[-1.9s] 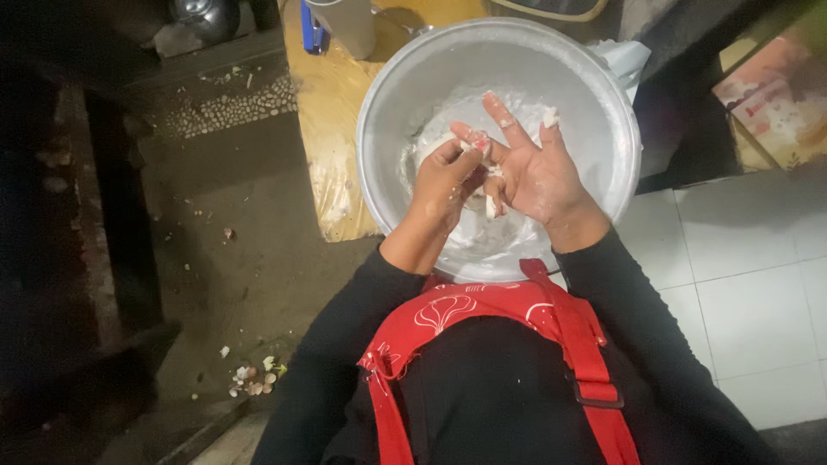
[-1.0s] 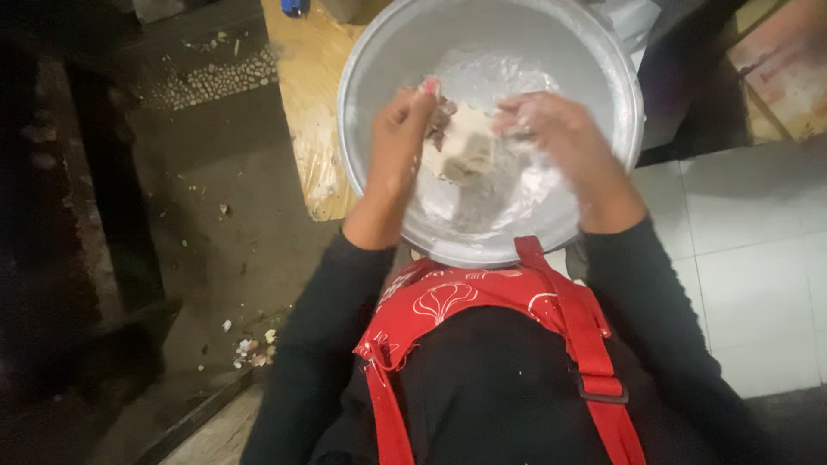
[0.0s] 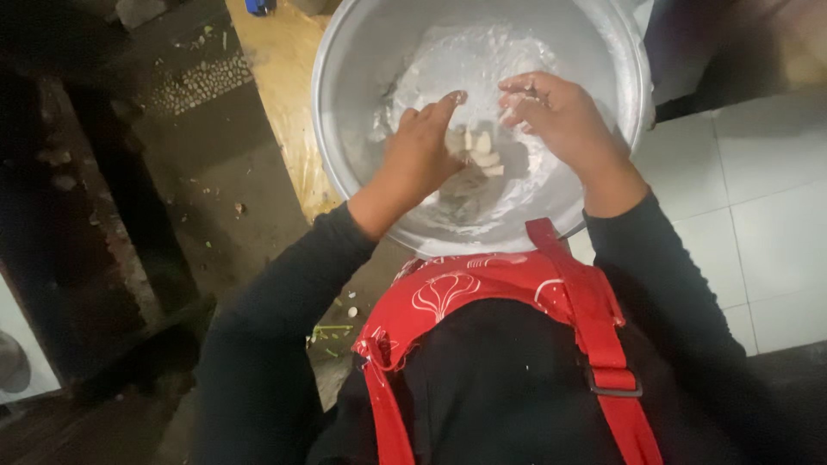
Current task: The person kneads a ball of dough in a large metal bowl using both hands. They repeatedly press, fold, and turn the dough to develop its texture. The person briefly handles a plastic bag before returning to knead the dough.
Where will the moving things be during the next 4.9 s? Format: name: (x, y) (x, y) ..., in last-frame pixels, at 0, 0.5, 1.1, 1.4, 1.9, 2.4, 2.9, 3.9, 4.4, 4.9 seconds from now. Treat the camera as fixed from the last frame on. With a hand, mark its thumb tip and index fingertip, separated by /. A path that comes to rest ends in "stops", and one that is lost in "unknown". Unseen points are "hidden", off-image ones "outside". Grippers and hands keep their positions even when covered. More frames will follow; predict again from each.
ball of white dough: (470, 150) (463, 149) (495, 70) (497, 58) (461, 100) (425, 117) (397, 124) (369, 90) (360, 113) (389, 112)
left hand: (458, 166)/(459, 104) (475, 181)/(487, 100) (481, 101)/(472, 68) (502, 67)/(482, 38) (468, 76)/(456, 10) (406, 110)/(407, 86) (391, 102)/(399, 103) (386, 109)/(383, 97) (385, 99)/(373, 87) (369, 89)/(373, 76)
right hand: (513, 105)/(502, 87) (507, 106)/(496, 90) (511, 104)/(499, 90) (519, 93)/(516, 63) (515, 79)/(518, 63) (471, 73)/(467, 29) (437, 133)/(449, 76) (403, 76)/(420, 63) (441, 131)/(406, 87) (468, 113)/(491, 76)

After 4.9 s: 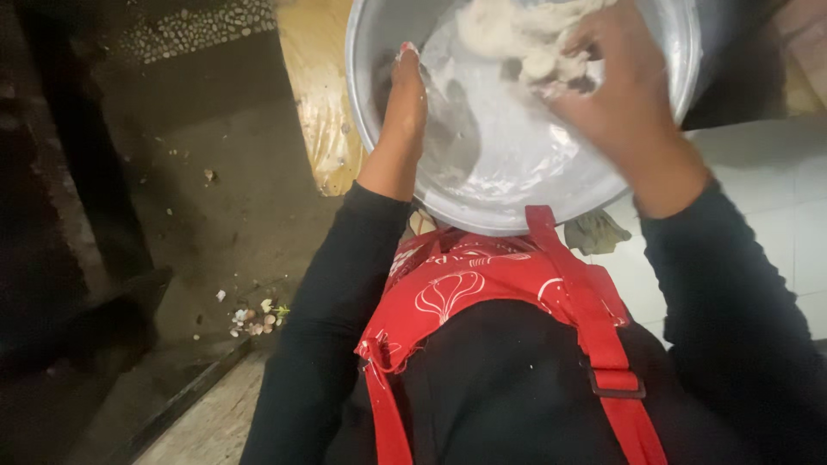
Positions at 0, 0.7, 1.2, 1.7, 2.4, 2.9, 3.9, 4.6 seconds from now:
ball of white dough: (532, 41) (466, 89) (548, 120) (527, 110) (514, 84) (526, 71) (498, 92) (443, 85)
left hand: (409, 52)/(407, 41) (404, 50)/(411, 55) (412, 52)/(413, 52) (435, 68)/(433, 66) (444, 66)/(435, 76) (437, 54)/(443, 54) (443, 57)/(447, 56) (420, 56)/(423, 51)
right hand: (535, 83)/(571, 46) (454, 97)/(429, 53) (555, 147)/(528, 93) (539, 125)/(513, 99) (514, 85)/(510, 66) (551, 113)/(534, 41) (501, 119)/(510, 60) (430, 75)/(428, 51)

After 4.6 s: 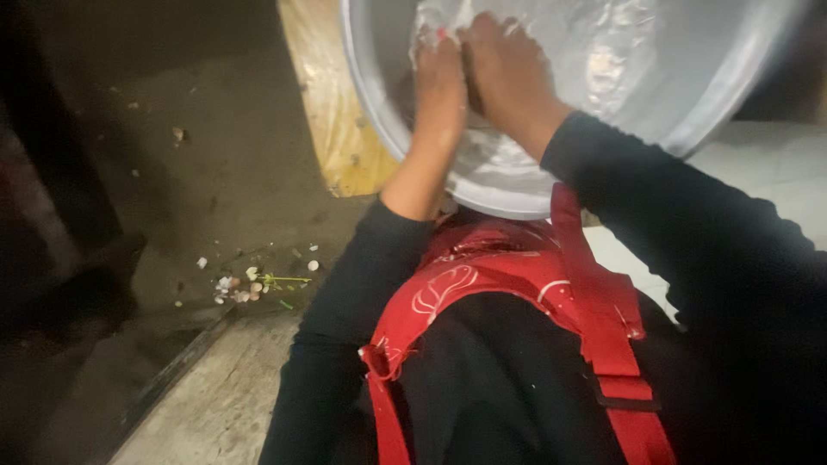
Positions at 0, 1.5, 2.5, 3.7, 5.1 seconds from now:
ball of white dough: (476, 78) (549, 63) (538, 155) (481, 105) (502, 128)
large metal bowl: (562, 26) (545, 75) (567, 61) (545, 71) (539, 67)
left hand: (451, 41)/(451, 30) (456, 218)/(456, 212) (480, 243)/(486, 201) (499, 237)/(491, 219) (492, 253)/(485, 224)
right hand: (465, 68)/(466, 40) (550, 155)/(515, 107) (570, 127)/(574, 119) (484, 101)/(479, 77) (553, 169)/(505, 154)

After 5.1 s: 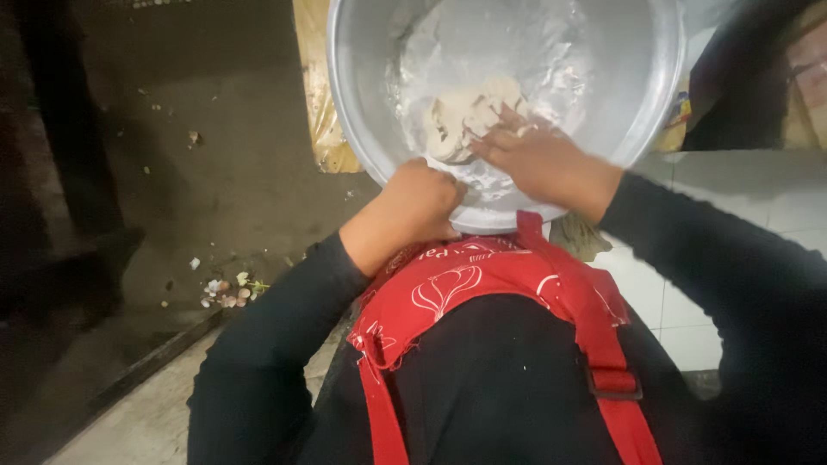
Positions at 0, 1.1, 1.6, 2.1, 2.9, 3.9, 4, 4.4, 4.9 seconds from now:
ball of white dough: (472, 119) (510, 113) hidden hidden (493, 109) (486, 113) (470, 118) (484, 75) (480, 107)
left hand: (454, 235)/(450, 206) (469, 231)/(472, 204) (487, 208)/(483, 199) (467, 226)/(467, 208) (474, 229)/(472, 206) (476, 227)/(479, 204) (478, 227)/(480, 204) (477, 223)/(479, 202) (471, 225)/(471, 204)
right hand: (518, 161)/(474, 144) (506, 133)/(494, 98) unknown

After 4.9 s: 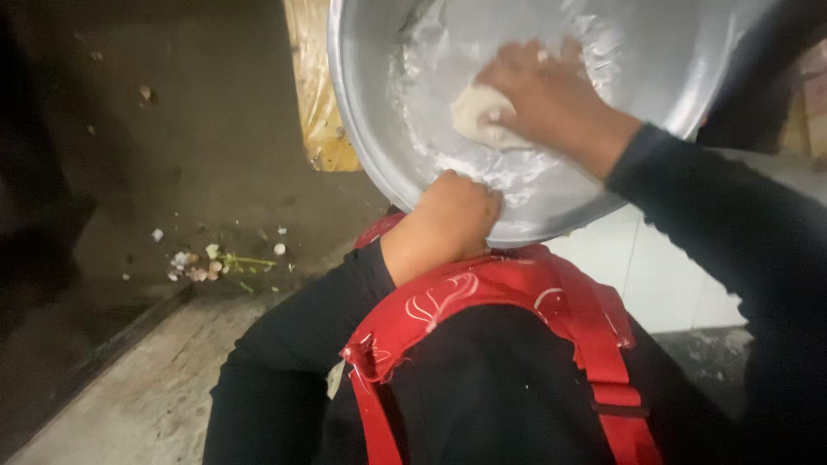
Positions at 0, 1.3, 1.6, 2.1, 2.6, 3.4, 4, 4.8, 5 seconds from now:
ball of white dough: (491, 110) (498, 110) (506, 106) (477, 134) (505, 98) (466, 84) (463, 69) (512, 136) (508, 137)
left hand: (478, 241)/(478, 218) (476, 237)/(480, 213) (485, 236)/(487, 213) (483, 239)/(488, 213) (488, 243)/(491, 215) (494, 207)/(490, 197) (477, 238)/(481, 215) (480, 235)/(487, 209) (478, 237)/(485, 208)
right hand: (493, 122)/(484, 83) (538, 165)/(498, 136) (582, 53)/(577, 29) (476, 151)/(497, 87) (501, 130)/(512, 74) (463, 103)/(445, 57) (469, 76)/(458, 17) (559, 109)/(539, 83) (543, 124)/(531, 72)

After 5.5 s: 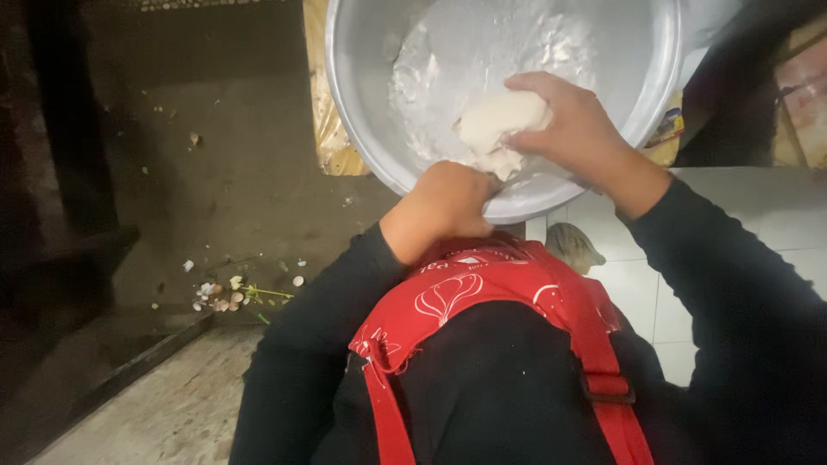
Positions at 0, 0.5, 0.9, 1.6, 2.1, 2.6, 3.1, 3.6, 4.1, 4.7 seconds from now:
ball of white dough: (499, 127) (483, 132) (451, 116) (499, 103) (492, 97) (498, 117) (505, 157) (463, 126) (457, 85) (517, 25)
large metal bowl: (504, 54) (520, 54) (516, 46) (514, 53) (512, 57) (510, 59) (515, 60) (529, 52) (511, 60) (507, 55)
right hand: (511, 146)/(513, 90) (470, 150)/(449, 122) (434, 103)/(430, 77) (529, 107)/(521, 54) (502, 170)/(481, 154) (490, 64)/(493, 44) (534, 190)/(511, 132) (481, 135)/(465, 111) (455, 79)/(471, 67) (534, 78)/(538, 23)

